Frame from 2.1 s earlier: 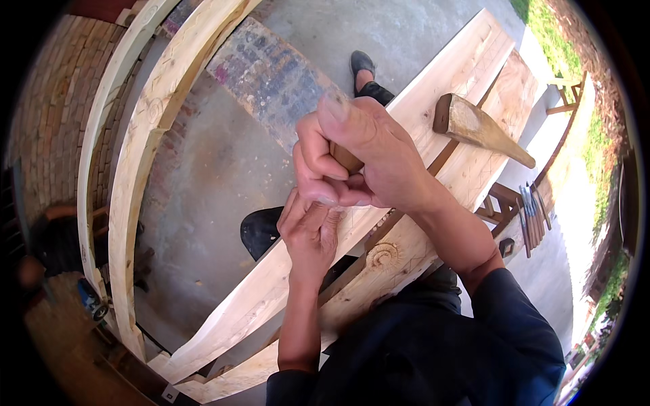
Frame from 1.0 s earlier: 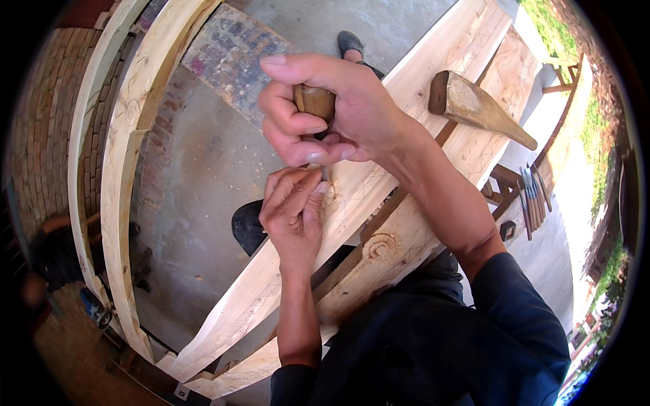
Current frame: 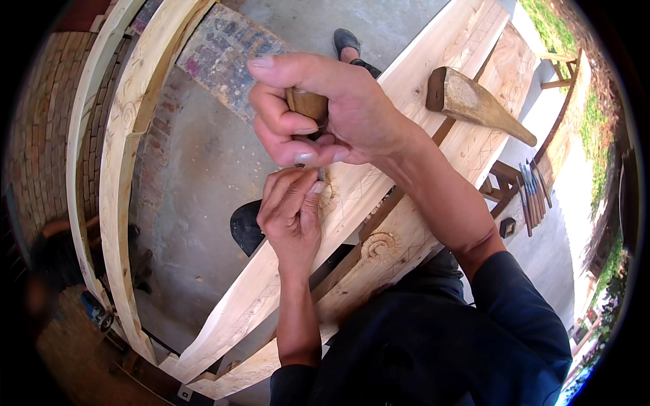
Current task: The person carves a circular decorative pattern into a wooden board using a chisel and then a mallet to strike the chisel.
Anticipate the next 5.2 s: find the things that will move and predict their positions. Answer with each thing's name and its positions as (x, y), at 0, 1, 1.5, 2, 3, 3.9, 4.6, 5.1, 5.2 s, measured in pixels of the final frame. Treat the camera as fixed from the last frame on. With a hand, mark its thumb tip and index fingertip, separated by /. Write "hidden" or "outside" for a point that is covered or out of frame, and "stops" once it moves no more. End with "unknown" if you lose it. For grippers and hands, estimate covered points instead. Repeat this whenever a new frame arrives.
wood-handled carving chisel: (315, 132) (366, 238) (366, 232) (364, 228) (299, 133) (301, 122) (321, 155) (361, 252) (361, 250)
left hand: (319, 184)/(314, 171) (341, 211)/(342, 199) (344, 207)/(338, 196) (339, 206)/(338, 194) (316, 177)/(308, 165) (319, 176)/(309, 166) (330, 190)/(324, 183) (333, 212)/(340, 196) (330, 215)/(340, 195)
right hand: (255, 53)/(313, 130) (393, 333)/(400, 307) (404, 324)/(411, 294) (403, 308)/(411, 289) (207, 55)/(268, 130) (224, 68)/(282, 120) (233, 113)/(308, 162) (367, 336)/(377, 313) (370, 332)/(379, 310)

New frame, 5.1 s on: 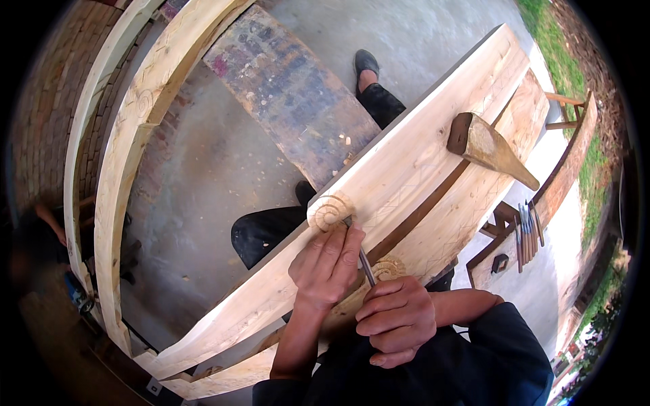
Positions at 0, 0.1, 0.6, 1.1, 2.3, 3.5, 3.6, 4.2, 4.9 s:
wood-handled carving chisel: (371, 279) (371, 276) (365, 272) (364, 272) (366, 265) (433, 229) (433, 227) (436, 202) (437, 201)
left hand: (345, 237)/(355, 223) (341, 239)/(355, 222) (336, 238)/(348, 219) (336, 238)/(348, 218) (342, 232)/(351, 213) (371, 249)/(364, 242) (367, 247)/(360, 240) (341, 223)/(319, 206) (338, 219)/(315, 198)
right hand: (370, 358)/(380, 337) (373, 354)/(382, 334) (367, 348)/(378, 330) (364, 347)/(376, 330) (371, 336)/(381, 321) (406, 212)/(422, 227) (403, 211)/(419, 225) (407, 188)/(419, 198) (408, 187)/(418, 199)

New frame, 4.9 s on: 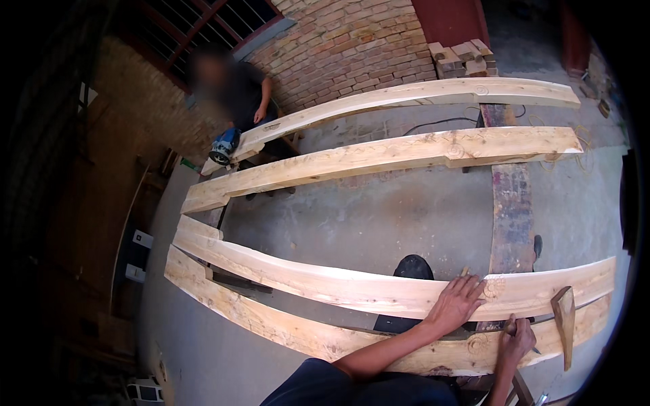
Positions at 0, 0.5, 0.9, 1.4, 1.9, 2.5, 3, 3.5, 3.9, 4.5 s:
wood-handled carving chisel: (521, 336) (518, 336) (525, 324) (494, 330) (507, 311) (503, 302) (500, 309) (496, 305) (503, 319) (503, 315)
left hand: (480, 300)/(482, 279) (478, 301)/(480, 283) (479, 307)/(484, 289) (484, 325)/(493, 303) (494, 319)/(503, 305) (496, 310)/(500, 294) (488, 315)/(496, 306) (483, 314)/(493, 302) (491, 325)/(499, 314) (498, 319)/(499, 309)
right hand: (515, 317)/(515, 327) (515, 319)/(514, 327) (524, 307)/(521, 322) (483, 333)/(485, 329) (539, 327)/(516, 331) (551, 314)/(524, 315) (529, 316)/(514, 327) (514, 319)/(504, 325) (534, 328)/(516, 335) (534, 343)/(505, 342)

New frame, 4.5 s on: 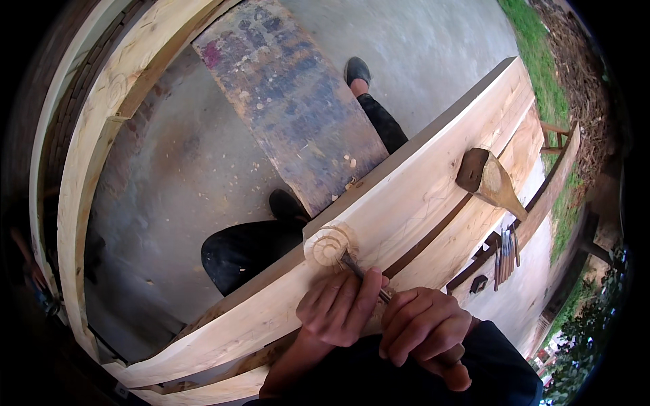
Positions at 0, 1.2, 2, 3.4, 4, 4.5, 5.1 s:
wood-handled carving chisel: (387, 298) (376, 291) (383, 280) (283, 255) (284, 255) (284, 257) (289, 247)
left hand: (381, 278)/(372, 266) (372, 270)/(363, 256) (373, 262)/(370, 249) (296, 229)/(295, 217) stops
right hand: (473, 381)/(418, 357) (428, 393)/(405, 352) (443, 363)/(420, 330) (172, 317)/(209, 280) (174, 320)/(211, 281) (175, 322)/(212, 282) (174, 309)/(218, 269)

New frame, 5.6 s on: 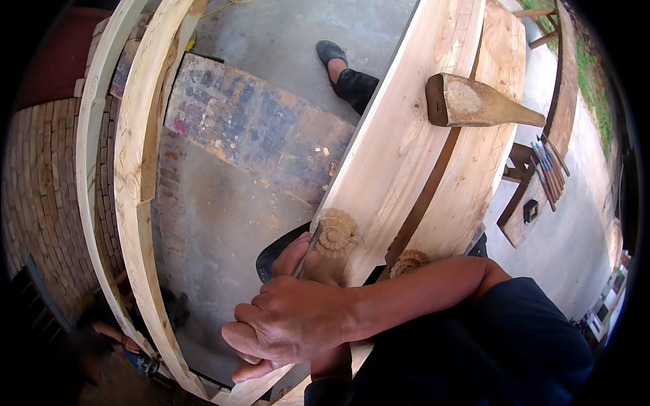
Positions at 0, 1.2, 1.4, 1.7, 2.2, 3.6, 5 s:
wood-handled carving chisel: (292, 281) (289, 267) (283, 259) (279, 247) (393, 260) (392, 249) (381, 251)
left hand: (303, 253)/(300, 241) (303, 236)/(298, 223) (300, 234)/(296, 221) (312, 232)/(303, 219) (373, 233)/(360, 227) (372, 230)/(357, 219) (366, 231)/(351, 223)
right hand: (241, 370)/(264, 334) (222, 344)/(249, 312) (217, 329)/(243, 298) (215, 317)/(236, 283) (447, 332)/(441, 307) (458, 289)/(442, 289) (464, 313)/(435, 299)

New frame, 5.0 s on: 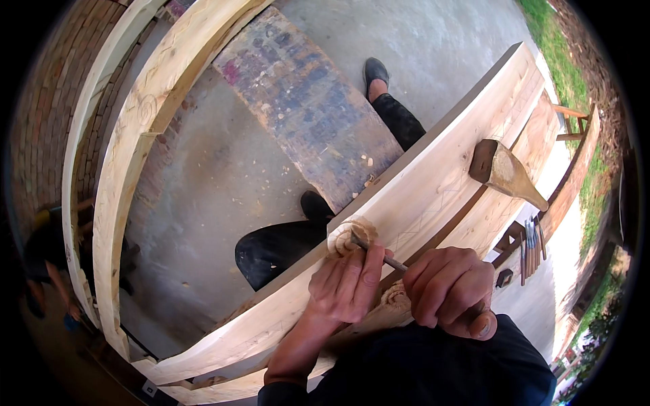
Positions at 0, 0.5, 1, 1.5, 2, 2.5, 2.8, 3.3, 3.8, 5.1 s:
wood-handled carving chisel: (405, 270) (398, 263) (396, 263) (392, 284) (302, 271) (304, 269) (305, 268) (300, 263) (299, 263) (382, 257)
left hand: (381, 249)/(375, 236) (374, 243)/(369, 230) (370, 241)/(370, 229) (363, 250)/(351, 233) (336, 240)/(323, 226) (333, 239)/(321, 226) (330, 239)/(319, 227) (324, 239)/(315, 227) (328, 245)/(319, 233) (363, 245)/(359, 227)
right hand: (485, 332)/(445, 322) (490, 318)/(444, 311) (490, 309)/(439, 312) (389, 396)/(370, 315) (225, 339)/(259, 319) (228, 336)/(261, 317) (226, 337)/(259, 317) (220, 321)/(247, 305) (225, 318)/(253, 305) (488, 327)/(424, 297)

